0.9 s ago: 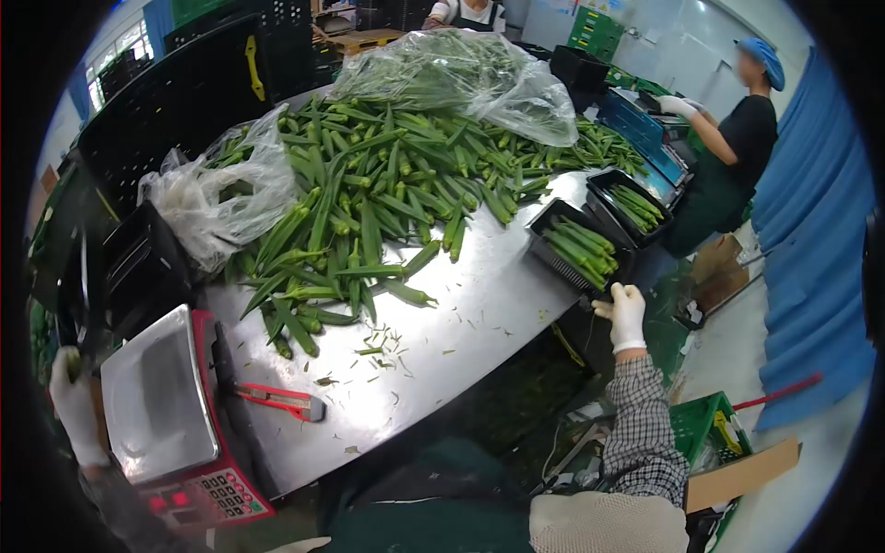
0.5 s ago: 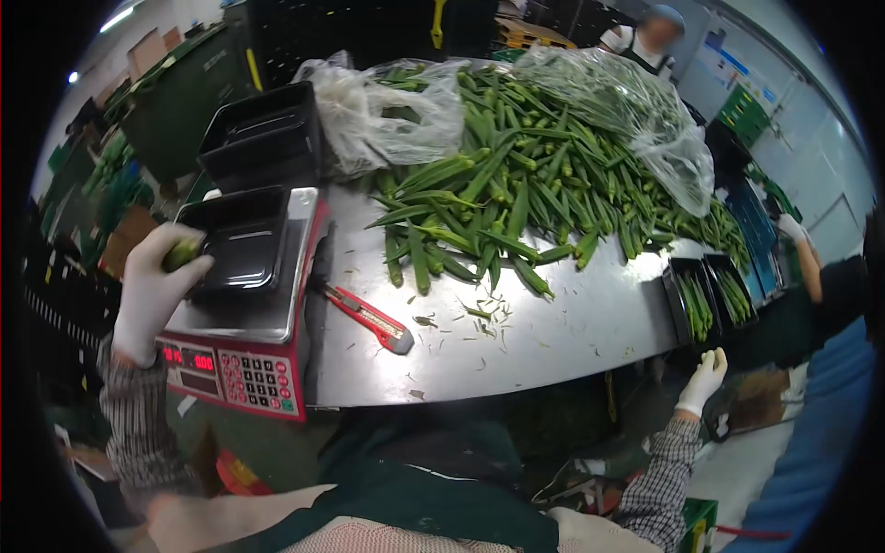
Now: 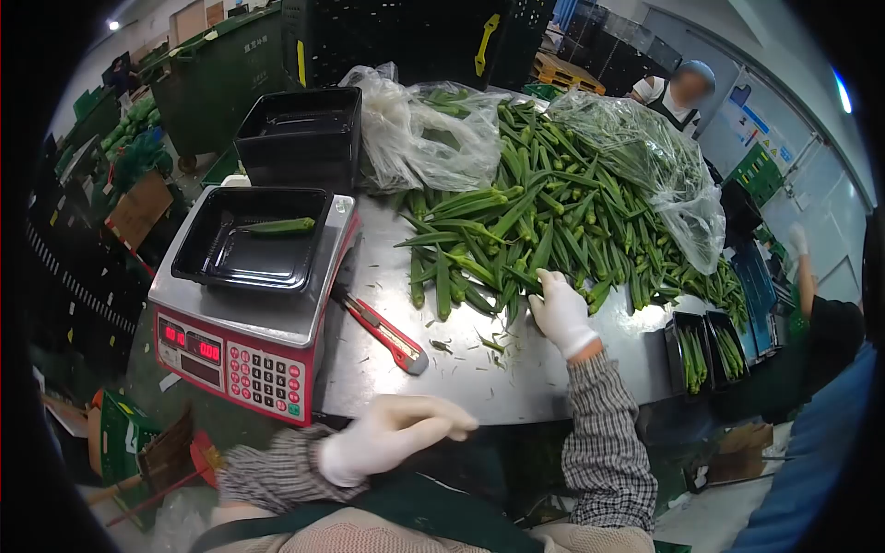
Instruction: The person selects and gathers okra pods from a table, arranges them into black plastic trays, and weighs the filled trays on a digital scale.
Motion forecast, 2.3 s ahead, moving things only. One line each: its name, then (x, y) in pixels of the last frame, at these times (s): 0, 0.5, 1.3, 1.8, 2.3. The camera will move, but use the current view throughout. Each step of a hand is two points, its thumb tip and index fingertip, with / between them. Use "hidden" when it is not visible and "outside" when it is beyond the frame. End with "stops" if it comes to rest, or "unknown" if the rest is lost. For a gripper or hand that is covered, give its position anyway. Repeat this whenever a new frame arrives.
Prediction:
green okra pod: hidden (470, 359) (449, 366) (438, 358) (441, 375)
long-stemmed okra pod: hidden hidden (469, 367) (451, 348) (464, 365)
light green okra pod: (472, 267) (472, 267) (465, 265) (489, 299) (458, 367)
left hand: (446, 426)/(465, 422) (466, 358)/(486, 354) (467, 363)/(483, 351) (447, 343)/(464, 328) (463, 366)/(476, 345)
right hand: (538, 294)/(540, 282) (506, 265)/(495, 243) (477, 263)/(477, 254) (480, 295)/(472, 294) (470, 211)/(454, 188)

